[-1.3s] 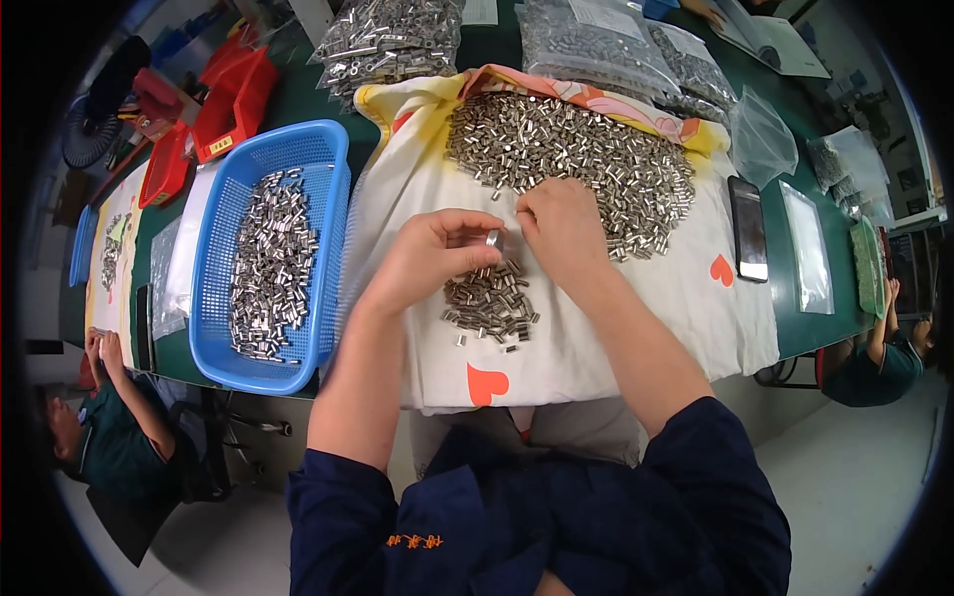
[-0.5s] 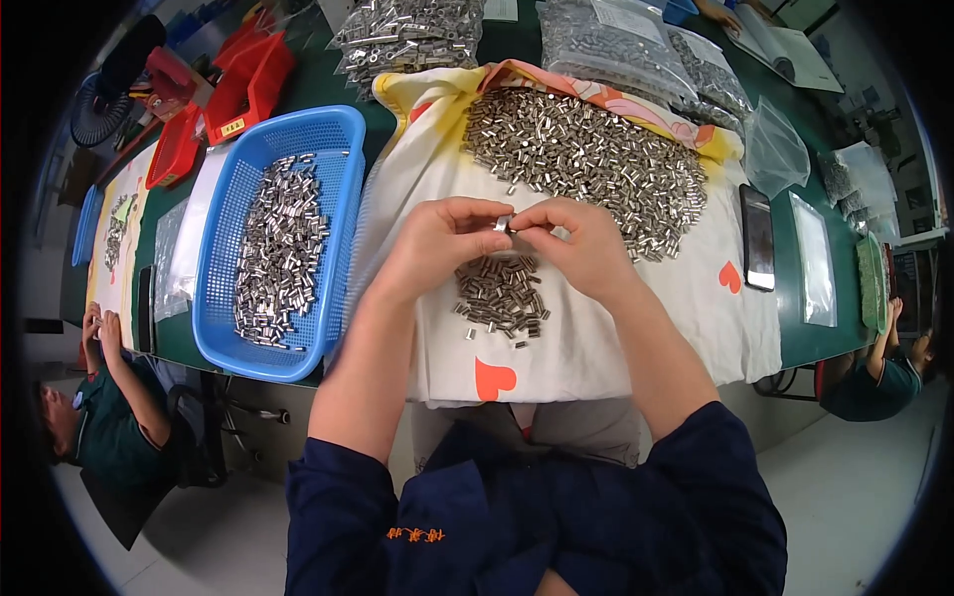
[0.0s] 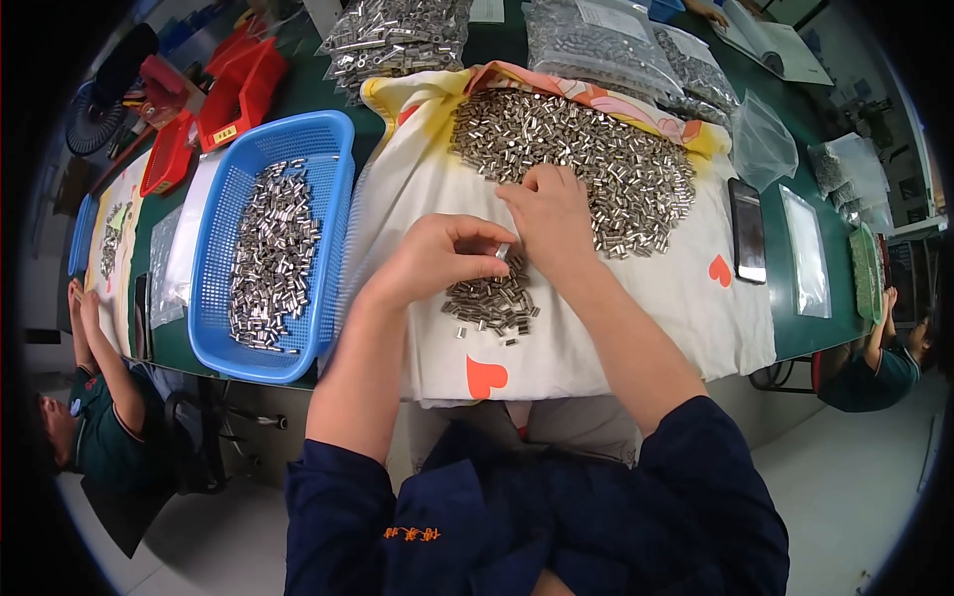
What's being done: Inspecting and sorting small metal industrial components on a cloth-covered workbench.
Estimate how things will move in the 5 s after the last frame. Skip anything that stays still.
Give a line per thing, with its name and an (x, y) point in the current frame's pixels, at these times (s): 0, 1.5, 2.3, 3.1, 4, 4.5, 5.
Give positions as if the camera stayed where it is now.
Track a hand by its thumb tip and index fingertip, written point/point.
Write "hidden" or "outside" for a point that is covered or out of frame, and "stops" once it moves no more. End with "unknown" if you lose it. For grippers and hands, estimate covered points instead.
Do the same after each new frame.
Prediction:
round metal ring gauge: (502, 252) (491, 235) (501, 247) (490, 223) (493, 227) (489, 220) (488, 219)
left hand: (502, 271)/(510, 244) (490, 248)/(496, 221) (500, 264)/(510, 239) (492, 237)/(496, 212) (495, 240)/(496, 214) (486, 233)/(492, 204) (488, 233)/(492, 205)
right hand: (517, 205)/(505, 190) (516, 232)/(513, 219) (542, 210)/(536, 209) (535, 214)/(526, 210) (513, 235)/(516, 227) (521, 224)/(519, 216) (512, 231)/(511, 224)

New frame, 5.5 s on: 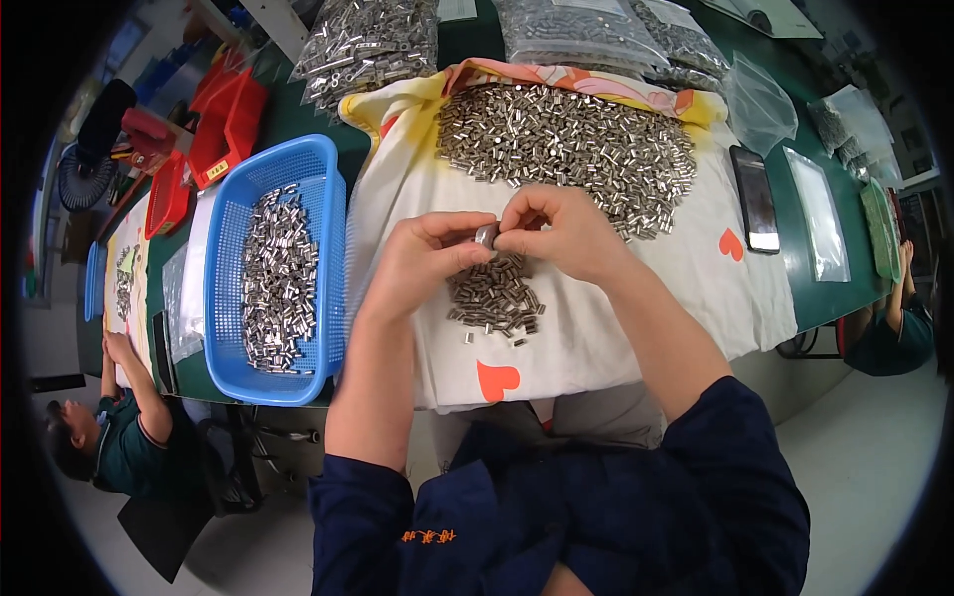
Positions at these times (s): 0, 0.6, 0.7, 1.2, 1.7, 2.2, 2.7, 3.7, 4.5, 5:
round metal ring gauge: (486, 235) (478, 226) (475, 228) (447, 195) hidden hidden hidden (438, 260) stops
handful of small metal sleeves: (495, 294) (495, 294) (495, 294) (488, 297) (471, 302) (469, 304) (467, 302) hidden hidden hidden
left hand: (482, 249)/(487, 216) (461, 231)/(480, 201) (445, 216)/(474, 199) (436, 188)/(438, 168) (457, 228)/(455, 212) (452, 255)/(451, 238) (459, 249)/(452, 239) (425, 364)/(418, 344) (530, 408)/(549, 400) (547, 358)/(574, 359)
right hand: (503, 243)/(509, 234) (515, 208)/(510, 202) (515, 212)/(510, 205) (483, 284)/(468, 253) (491, 335)/(468, 295) (486, 330)/(482, 304) (485, 321)/(488, 307) (363, 199)/(374, 215) (526, 221)/(523, 208) (536, 322)/(532, 296)

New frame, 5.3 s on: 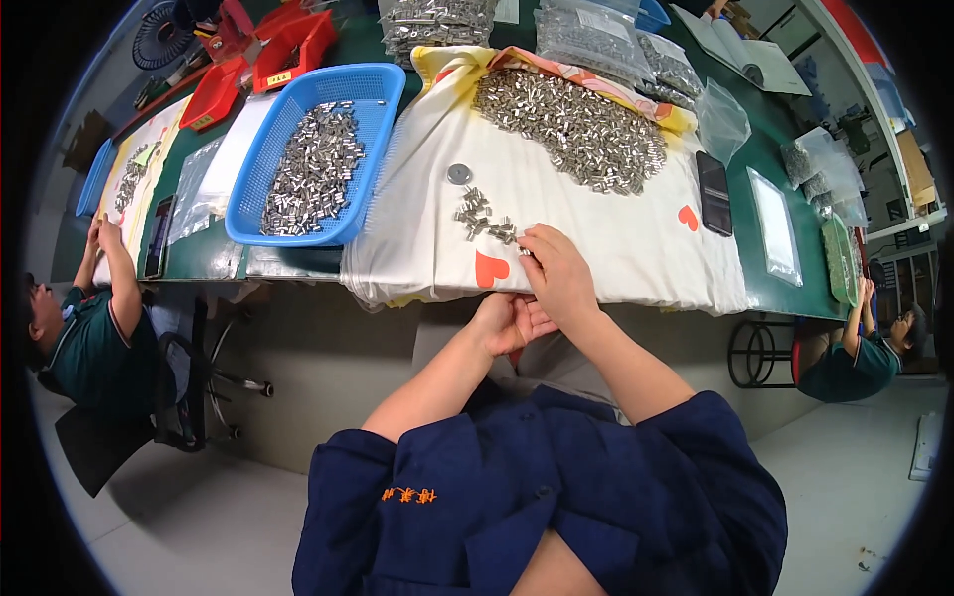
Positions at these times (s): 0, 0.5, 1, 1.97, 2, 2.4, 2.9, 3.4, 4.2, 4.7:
handful of small metal sleeves: (486, 221) (481, 219) (515, 310) (503, 307) (503, 309) (509, 310) (515, 312) (514, 315) (282, 158) hidden
left hand: (523, 276)/(554, 284) (522, 279)/(549, 283) (517, 287)/(545, 291) (511, 274)/(538, 278) (512, 274)/(537, 278) (513, 283)/(530, 286) (510, 286)/(539, 288) (515, 290)/(536, 296) (266, 128)/(288, 126) (406, 144)/(415, 128)
right hand: (527, 258)/(525, 241) (525, 311)/(520, 300) (478, 219)/(471, 201) (497, 268)/(496, 259) (499, 271)/(496, 262) (506, 317)/(496, 304) (532, 270)/(523, 249) (548, 325)/(537, 303) (599, 292)/(588, 277) (592, 241)/(582, 226)

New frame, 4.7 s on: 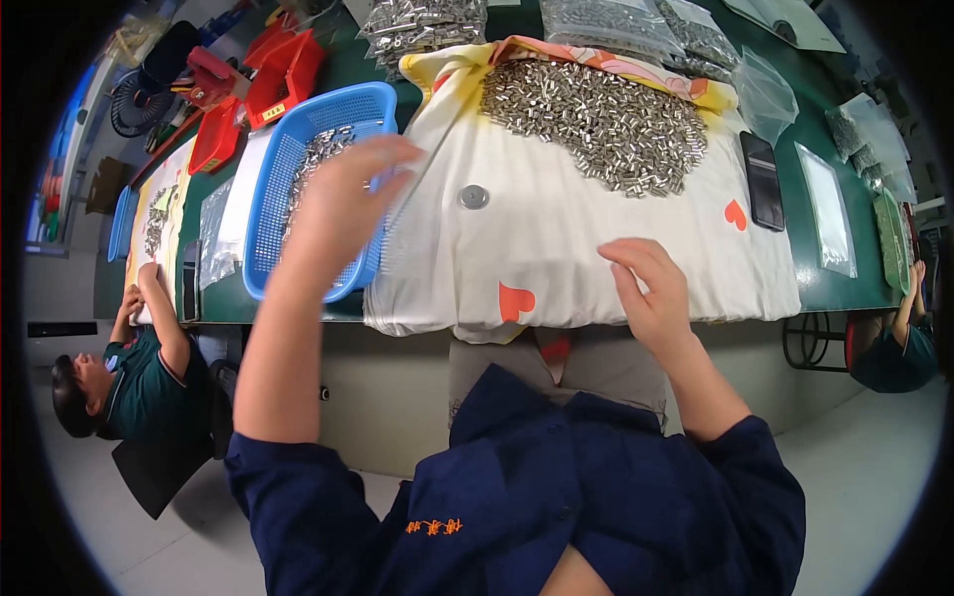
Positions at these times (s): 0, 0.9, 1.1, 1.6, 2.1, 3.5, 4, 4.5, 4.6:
round metal ring gauge: (473, 197) (464, 186) (502, 152) (514, 165) (519, 169) (522, 171) (519, 174) (525, 184) (523, 186)
small metal sleeve: hidden hidden hidden hidden (523, 165) (531, 165) (516, 203) (501, 243) (501, 243)
left hand: (400, 182)/(407, 160) (465, 194)/(470, 167) (490, 166)/(496, 137) (505, 175)/(513, 150) (511, 176)/(517, 150) (516, 182)/(522, 156) (515, 182)/(520, 157) (521, 195)/(526, 171) (519, 195)/(525, 170)
right hand: (622, 265)/(609, 249) (568, 248)/(555, 240) (553, 147)/(547, 143) (547, 151)/(545, 150) (535, 168)/(531, 161) (541, 166)/(539, 160) (538, 176)/(536, 171) (542, 159)/(539, 149) (541, 162)/(537, 154)

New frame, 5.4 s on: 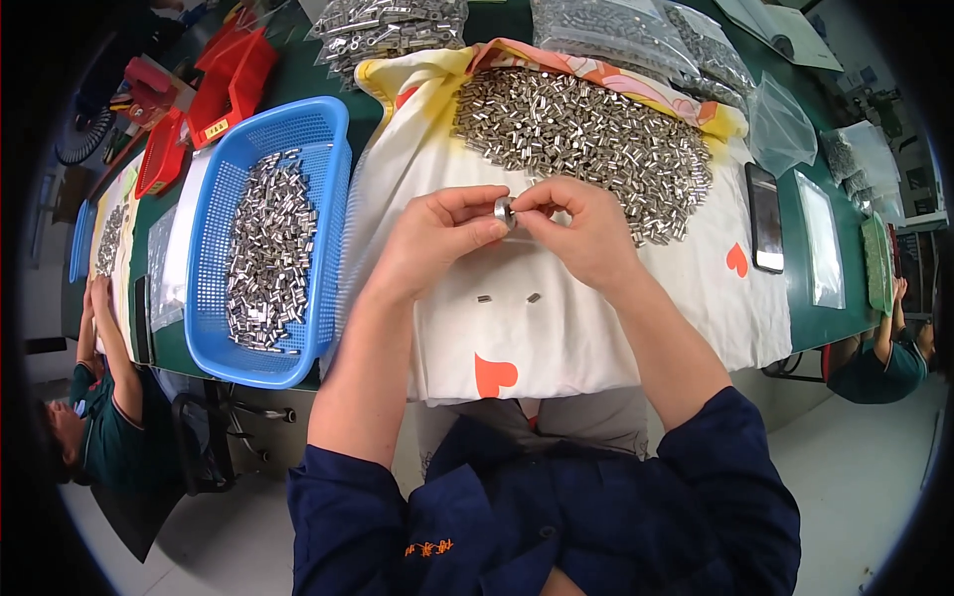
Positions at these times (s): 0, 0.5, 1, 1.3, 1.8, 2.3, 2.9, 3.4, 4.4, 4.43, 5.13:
round metal ring gauge: (504, 212) (505, 217) (505, 222) (524, 242) (509, 216) (501, 208) (501, 211) (517, 249) (503, 210) (502, 212) (519, 242)
small metal sleeve: (514, 213) (512, 211) (515, 222) (469, 302) stops
small metal sleeve: hidden hidden hidden hidden hidden (516, 202) (510, 215) (511, 239) (512, 285) stops
small metal sleeve: hidden hidden hidden hidden hidden hidden hidden hidden (514, 214) (513, 214) (512, 265)
right hand: (526, 215)/(520, 208) (523, 213)/(522, 206) (527, 222)/(524, 211) (551, 189)/(548, 178) (545, 206)/(538, 200) (533, 207)/(526, 197) (523, 215)/(524, 209) (566, 178)/(566, 174) (522, 221)/(521, 212) (522, 221)/(521, 213) (574, 170)/(575, 163)

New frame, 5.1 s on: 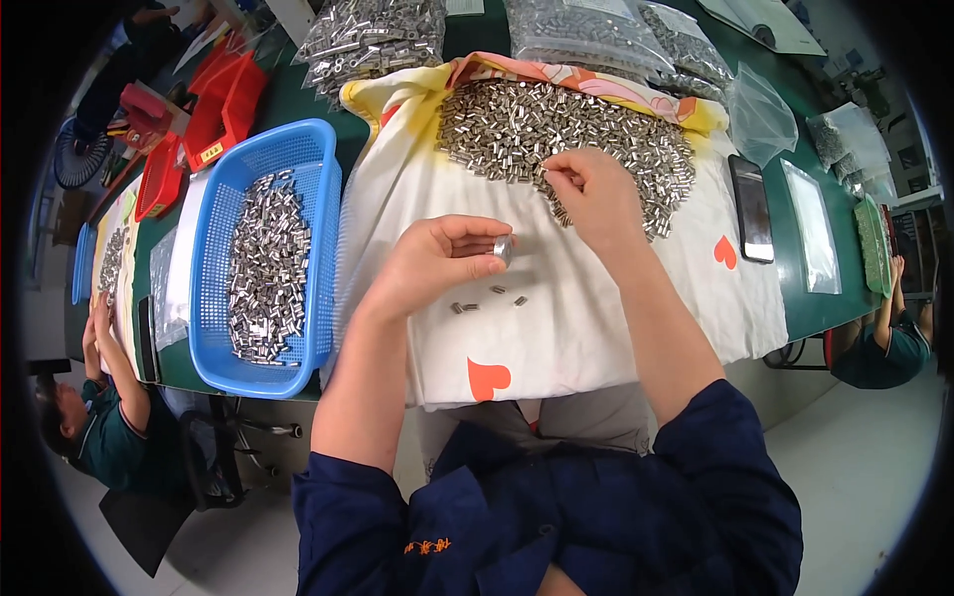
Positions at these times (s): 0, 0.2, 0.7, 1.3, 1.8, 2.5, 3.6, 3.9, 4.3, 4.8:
round metal ring gauge: (504, 247) (505, 249) (491, 219) (489, 220) (508, 257) (487, 219) (504, 246) (501, 239) (487, 216) (488, 225)
small metal sleeve: hidden hidden (512, 198) (496, 225) (499, 245) (503, 272) stops
left hand: (498, 266)/(506, 233) (500, 264)/(507, 233) (485, 237)/(490, 205) (487, 236)/(490, 204) (504, 271)/(512, 240) (482, 232)/(486, 203) (500, 263)/(507, 234) (498, 256)/(506, 226) (481, 230)/(485, 200) (488, 238)/(490, 208)
right hand: (554, 175)/(555, 168) (533, 185)/(533, 177) (517, 203)/(516, 196) (510, 226)/(509, 218) (523, 190)/(515, 180) (508, 221)/(502, 213) (529, 196)/(530, 191) (525, 199)/(525, 194) (508, 224)/(506, 217) (507, 226)/(504, 218)

